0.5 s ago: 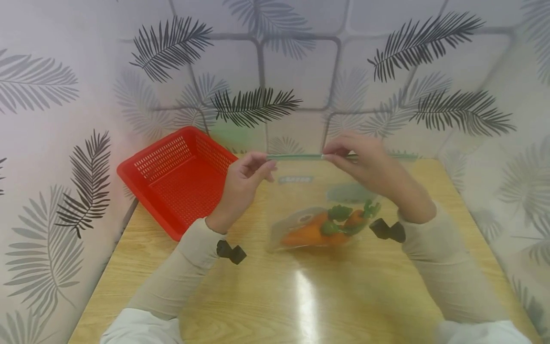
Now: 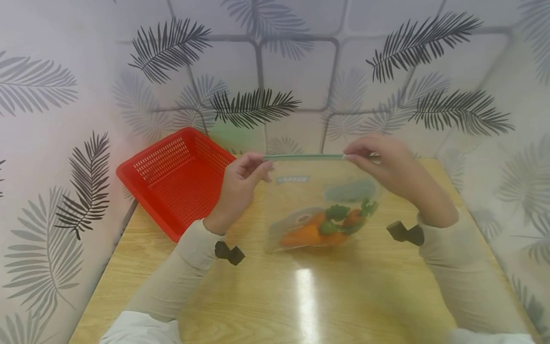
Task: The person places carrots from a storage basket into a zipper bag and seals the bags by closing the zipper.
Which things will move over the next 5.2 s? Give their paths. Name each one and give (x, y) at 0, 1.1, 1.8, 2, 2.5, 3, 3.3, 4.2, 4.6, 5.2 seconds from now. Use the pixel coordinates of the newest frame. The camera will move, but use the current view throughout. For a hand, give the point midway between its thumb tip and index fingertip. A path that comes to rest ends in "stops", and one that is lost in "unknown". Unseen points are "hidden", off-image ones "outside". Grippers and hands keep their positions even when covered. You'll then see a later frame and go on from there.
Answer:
clear zipper bag with carrots: (324, 203) (323, 202) (323, 202) (322, 201) (322, 188) (321, 169) (318, 153) (322, 133) (325, 148) (319, 182)
left hand: (272, 166) (267, 166) (267, 165) (266, 164) (266, 151) (267, 129) (266, 113) (280, 106) (283, 137) (285, 197)
right hand: (343, 158) (387, 160) (393, 162) (390, 164) (390, 159) (380, 134) (372, 119) (373, 106) (377, 133) (367, 184)

